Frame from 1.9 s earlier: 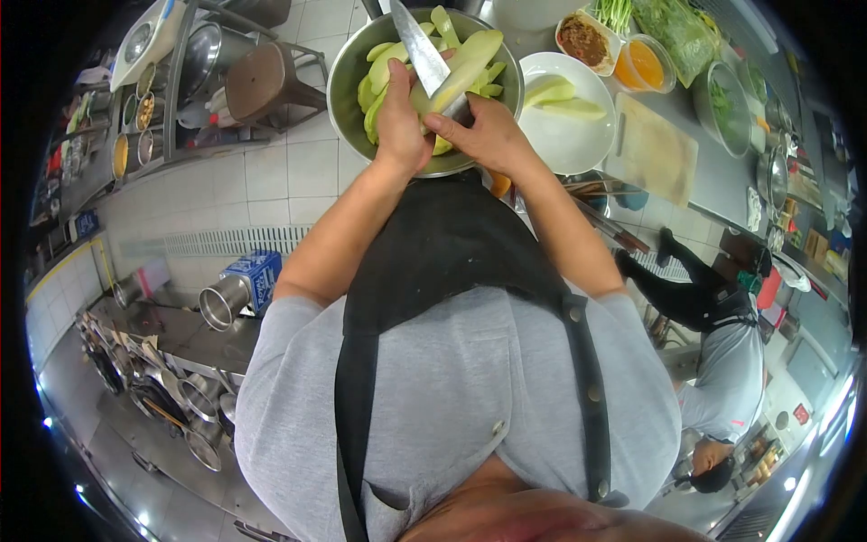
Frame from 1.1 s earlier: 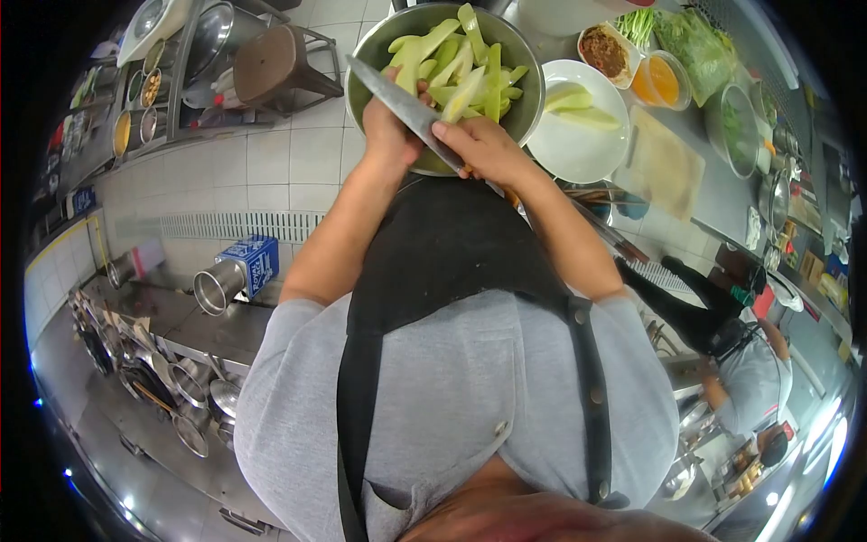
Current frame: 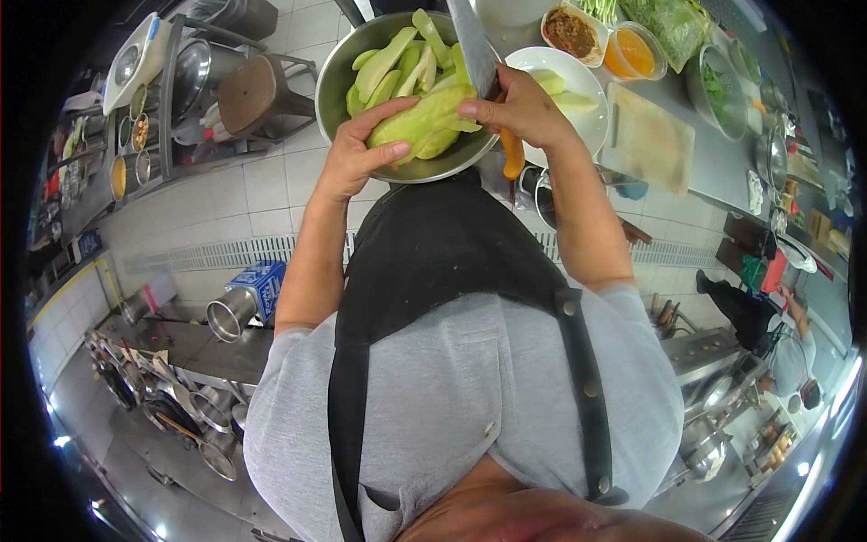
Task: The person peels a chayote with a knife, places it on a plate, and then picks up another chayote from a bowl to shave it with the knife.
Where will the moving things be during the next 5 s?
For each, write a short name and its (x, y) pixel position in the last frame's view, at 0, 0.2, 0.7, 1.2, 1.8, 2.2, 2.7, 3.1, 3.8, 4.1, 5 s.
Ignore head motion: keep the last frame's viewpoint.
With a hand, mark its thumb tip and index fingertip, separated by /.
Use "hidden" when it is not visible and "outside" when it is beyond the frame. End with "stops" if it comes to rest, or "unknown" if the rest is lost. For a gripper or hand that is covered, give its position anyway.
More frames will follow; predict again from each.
knife with orange handle: (485, 75) (475, 67) (457, 60) (441, 79) (431, 84) (421, 96) (412, 99) (399, 110) (400, 125) (438, 86) (438, 81)
pale green chayote wedge: (423, 118) (423, 113) (425, 102) (419, 101) (425, 104) (424, 103) (414, 100) (407, 104) (386, 116) (385, 117) (412, 128)
left hand: (409, 145)/(413, 101) (411, 143)/(415, 100) (420, 123)/(418, 84) (413, 116)/(414, 83) (400, 108)/(412, 85) (394, 100)/(411, 80) (390, 100)/(407, 76) (381, 91)/(412, 68) (369, 103)/(394, 90) (359, 115)/(387, 94) (396, 114)/(418, 98)
right hand: (459, 114)/(471, 88) (454, 102)/(470, 87) (444, 98)/(474, 73) (427, 122)/(464, 96) (426, 126)/(454, 113) (418, 143)/(447, 117) (409, 141)/(448, 109) (403, 148)/(430, 123) (410, 141)/(424, 142) (420, 123)/(440, 105) (420, 119)/(453, 91)

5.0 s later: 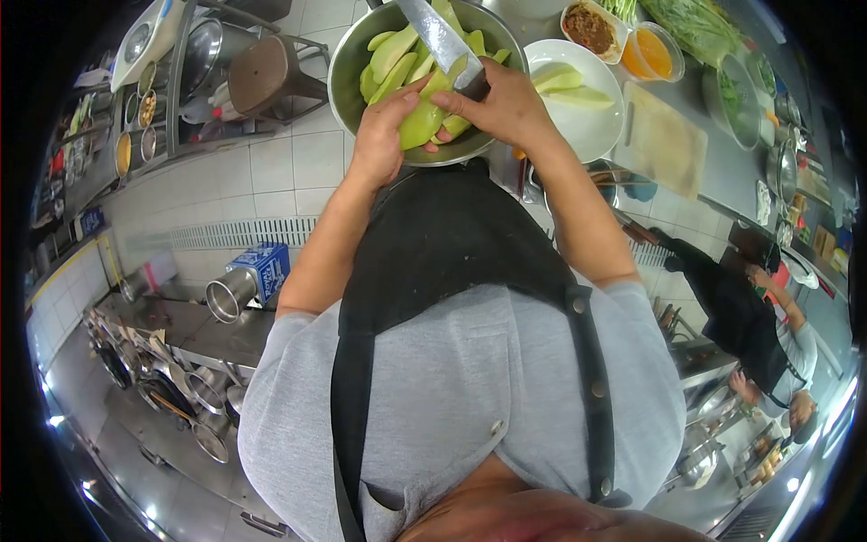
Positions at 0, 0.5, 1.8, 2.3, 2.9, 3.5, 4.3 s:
knife with orange handle: (458, 64) (441, 71) (409, 99) (421, 82) (407, 114) (472, 76) (500, 71)
pale green chayote wedge: (428, 108) (425, 109) (416, 83) (416, 92) (396, 80) (403, 86) (441, 107)
left hand: (413, 93)/(436, 79) (407, 92)/(429, 81) (398, 74)/(421, 52) (397, 74)/(423, 59) (372, 71)/(401, 64) (399, 79)/(412, 61) (435, 89)/(447, 73)
right hand: (437, 100)/(471, 75) (431, 109)/(455, 99) (416, 131)/(438, 115) (416, 131)/(440, 98) (422, 121)/(432, 131) (445, 108)/(454, 79) (463, 107)/(491, 76)

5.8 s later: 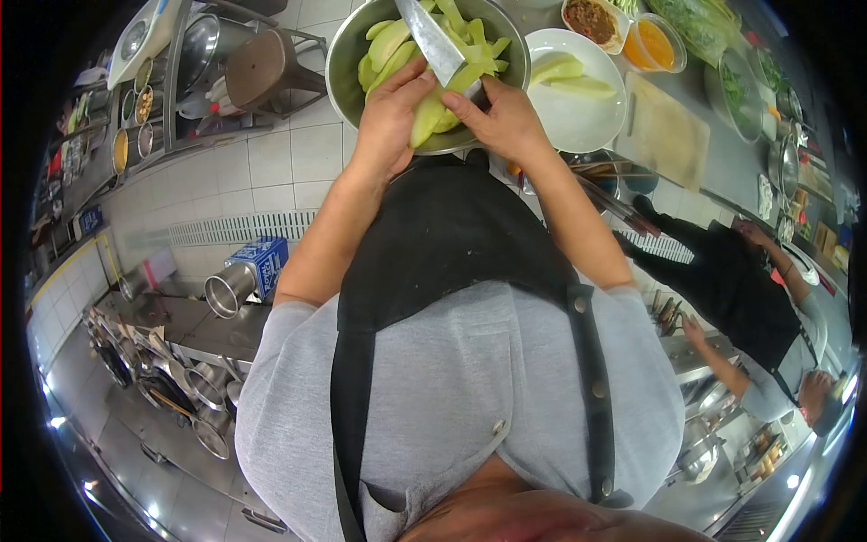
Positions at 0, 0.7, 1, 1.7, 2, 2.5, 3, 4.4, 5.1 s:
knife with orange handle: (451, 65) (425, 93) (410, 111) (437, 77) (599, 87) (597, 122) (513, 77) (492, 51) (441, 53)
pale green chayote wedge: (436, 103) (434, 98) (424, 84) (379, 83) (567, 80) (584, 103) stops
pale green chayote wedge: hidden hidden hidden hidden (398, 77) (409, 60) (375, 52) (452, 59) (447, 52)
left hand: (430, 74)/(435, 58) (414, 74)/(437, 54) (398, 74)/(423, 51) (368, 68)/(372, 50) (547, 89)/(553, 70) (402, 69)/(389, 44) (366, 68)/(360, 51) (390, 49)/(451, 36) (362, 34)/(461, 25)
right hand: (440, 108)/(471, 87) (427, 139)/(437, 104) (416, 152)/(429, 109) (458, 73)/(457, 110) (586, 98)/(581, 114) (585, 139)/(583, 143) (499, 108)/(513, 88) (443, 88)/(483, 59) (421, 119)/(446, 72)

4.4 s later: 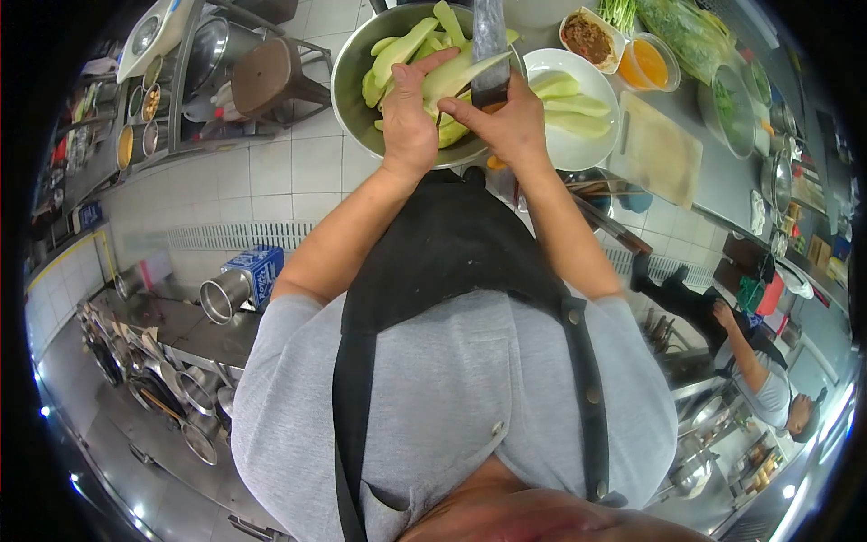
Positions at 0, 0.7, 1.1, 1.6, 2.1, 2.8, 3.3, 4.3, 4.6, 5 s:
knife with orange handle: (490, 70) (442, 70) (411, 91) (443, 91) (493, 61) (503, 61) (474, 63) (490, 80) (494, 73) (514, 68)
pale green chayote wedge: (452, 77) (448, 70) (432, 64) (384, 83) (436, 101) (450, 109) (444, 106) (405, 86) (428, 82) (458, 103)
left hand: (395, 66)/(452, 55) (369, 50)/(462, 44) (374, 57)/(437, 49) (371, 78)/(393, 69) (423, 88)/(441, 81) (439, 95)/(457, 92) (434, 92)/(451, 90) (413, 97)/(417, 81) (421, 103)/(434, 88) (442, 106)/(457, 89)
right hand: (443, 105)/(481, 77) (421, 134)/(446, 89) (411, 128)/(437, 111) (434, 126)/(449, 122) (452, 95)/(486, 58) (467, 103)/(490, 68) (455, 99)/(474, 79) (475, 94)/(482, 104) (473, 103)/(489, 87) (483, 92)/(498, 72)

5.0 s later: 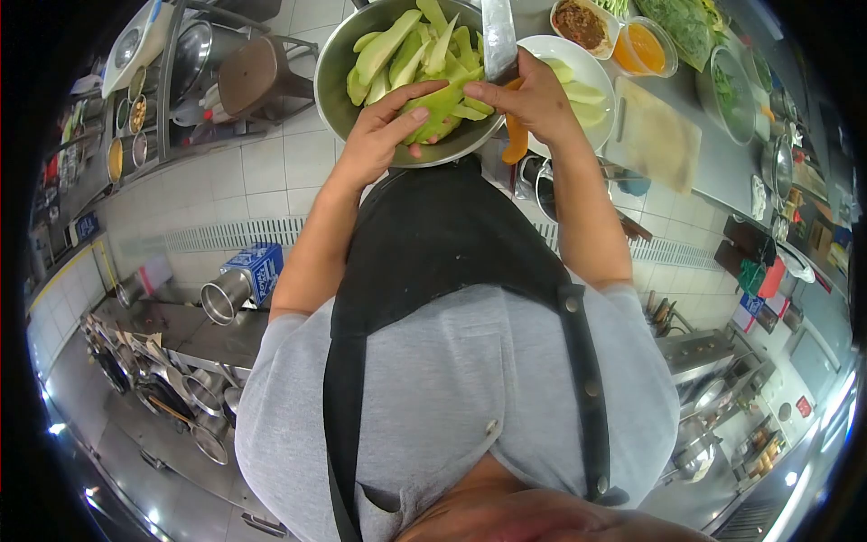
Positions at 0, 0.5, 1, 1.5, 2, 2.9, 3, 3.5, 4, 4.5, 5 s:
knife with orange handle: (501, 61) (494, 63) (455, 64) (429, 81) (415, 87) (406, 97) (409, 88) (401, 96) (443, 76) (447, 75) (452, 72)
pale green chayote wedge: (440, 106) (443, 111) (431, 101) (414, 105) (410, 94) (406, 107) (403, 106) (402, 94) (373, 91) (393, 96) (406, 94)
left hand: (425, 109)/(441, 87) (427, 109)/(447, 92) (423, 93)/(437, 79) (405, 83)/(426, 62) (390, 78)/(412, 56) (398, 71)/(420, 62) (400, 66)/(422, 59) (390, 74)/(406, 69) (355, 84)/(356, 85) (375, 91)/(380, 86) (380, 91)/(395, 78)
right hand: (468, 90)/(485, 66) (464, 94)/(478, 81) (436, 103)/(467, 86) (423, 131)/(452, 99) (406, 135)/(448, 96) (409, 146)/(434, 106) (403, 143)/(438, 99) (399, 132)/(427, 111) (415, 105)/(441, 83) (415, 107)/(438, 86) (431, 92)/(452, 91)

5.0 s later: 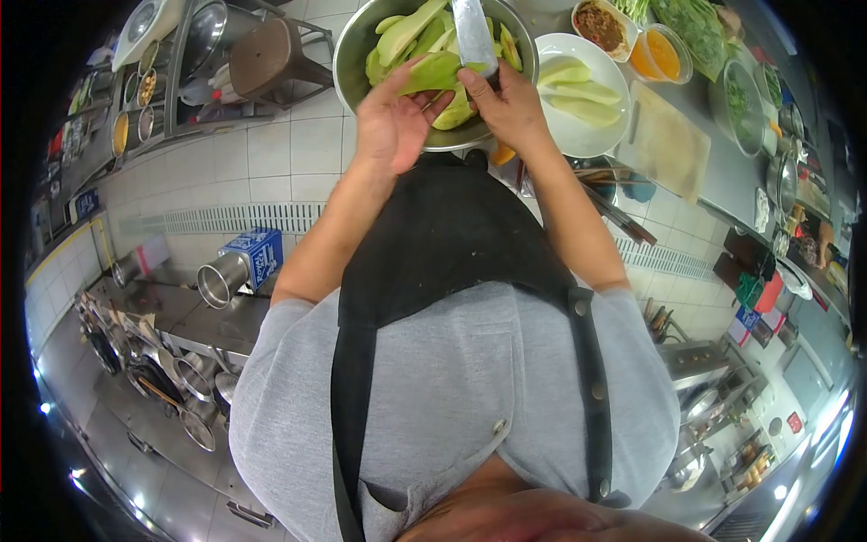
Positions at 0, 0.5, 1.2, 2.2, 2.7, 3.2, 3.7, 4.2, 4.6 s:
knife with orange handle: (478, 57) (498, 57) (467, 52) (409, 100) (452, 77) (470, 61) (446, 62) (426, 73) (409, 91)
pale green chayote wedge: (432, 73) (443, 79) (444, 80) (429, 94) (409, 90) (423, 94) stops
left hand: (407, 68)/(422, 57) (431, 82)/(444, 69) (441, 77)/(453, 69) (412, 56)/(449, 46) (402, 71)/(405, 60) (415, 76)/(433, 58) (423, 77)/(434, 66) (410, 73)/(436, 56) (404, 68)/(437, 51)
right hand: (458, 74)/(475, 76) (459, 87)/(490, 69) (453, 84)/(482, 84) (418, 136)/(444, 121) (470, 66)/(464, 106) (435, 93)/(465, 67) (431, 94)/(461, 84) (421, 113)/(449, 101) (418, 117)/(439, 115)

